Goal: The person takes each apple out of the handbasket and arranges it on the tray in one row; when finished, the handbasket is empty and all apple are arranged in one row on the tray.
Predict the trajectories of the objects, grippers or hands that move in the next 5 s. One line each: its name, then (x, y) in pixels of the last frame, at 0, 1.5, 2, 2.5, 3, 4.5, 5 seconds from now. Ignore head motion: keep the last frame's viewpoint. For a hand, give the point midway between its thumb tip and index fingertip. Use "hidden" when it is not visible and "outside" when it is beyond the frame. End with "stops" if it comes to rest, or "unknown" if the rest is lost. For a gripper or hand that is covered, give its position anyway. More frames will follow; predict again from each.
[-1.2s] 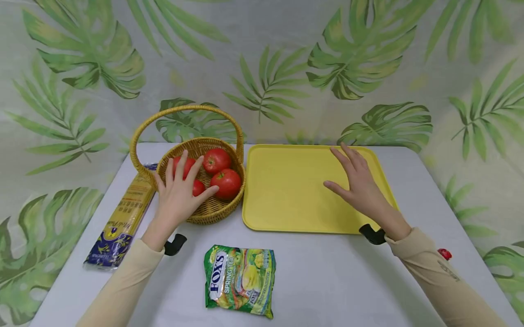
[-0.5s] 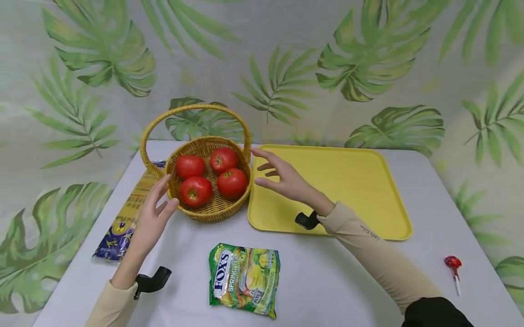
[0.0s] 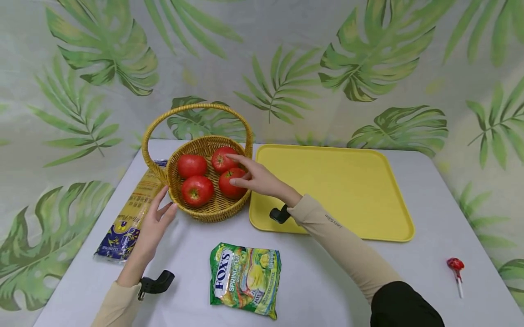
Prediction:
red apple: (233, 183) (221, 183) (225, 179) (252, 168) (275, 165) (270, 179) (270, 179)
right hand: (233, 169) (221, 179) (227, 176) (252, 165) (277, 162) (266, 166) (220, 179)

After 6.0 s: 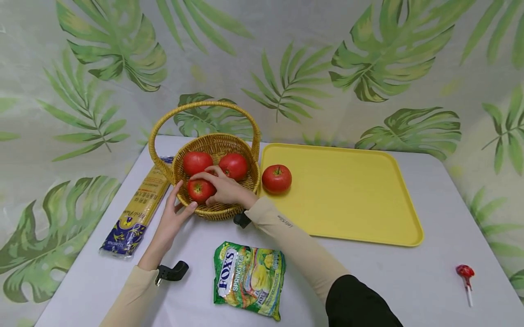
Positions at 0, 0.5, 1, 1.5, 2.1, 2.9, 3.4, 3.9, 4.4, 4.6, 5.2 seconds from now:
red apple: (201, 188) (205, 186) (222, 179) (268, 165) (307, 168) (312, 182) stops
right hand: (204, 190) (206, 184) (225, 176) (270, 162) (311, 163) (316, 178) (306, 165) (246, 160) (232, 156) (230, 157) (226, 158)

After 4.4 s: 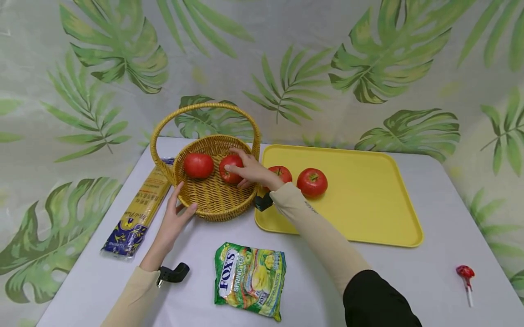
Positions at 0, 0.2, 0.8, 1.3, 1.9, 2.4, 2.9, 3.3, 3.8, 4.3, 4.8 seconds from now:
red apple: (232, 169) (232, 170) (226, 168) (231, 168) (272, 171) (305, 172) (338, 175) (349, 183) (348, 189) stops
right hand: (232, 157) (231, 158) (227, 160) (235, 164) (276, 166) (308, 167) (338, 172) (350, 179) (349, 186) (347, 176) (304, 167)

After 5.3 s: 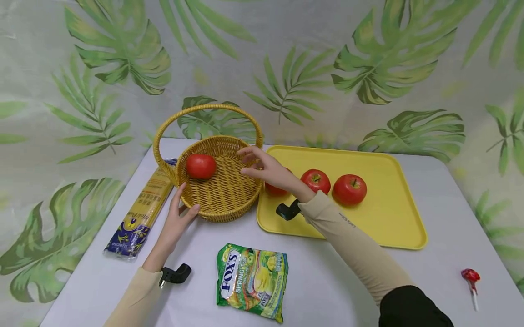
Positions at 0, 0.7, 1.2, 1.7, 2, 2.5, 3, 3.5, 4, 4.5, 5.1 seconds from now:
red apple: (201, 166) (201, 166) (200, 166) (198, 178) (197, 178) (198, 179) (201, 177) (217, 170) (258, 170) (307, 169) (362, 167)
right hand: (243, 162) (216, 152) (206, 160) (202, 169) (199, 174) (201, 175) (202, 170) (219, 164) (260, 165) (311, 162) (367, 160)

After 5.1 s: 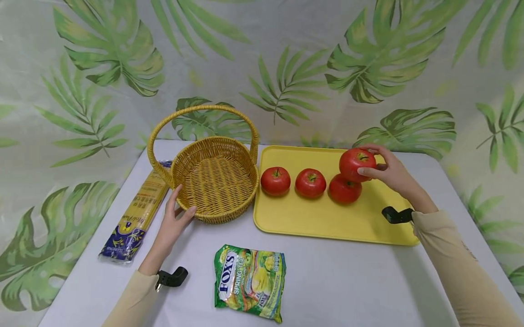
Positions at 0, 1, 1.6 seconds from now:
red apple: (357, 165) (378, 186) (378, 186)
right hand: (361, 159) (393, 187) (381, 182)

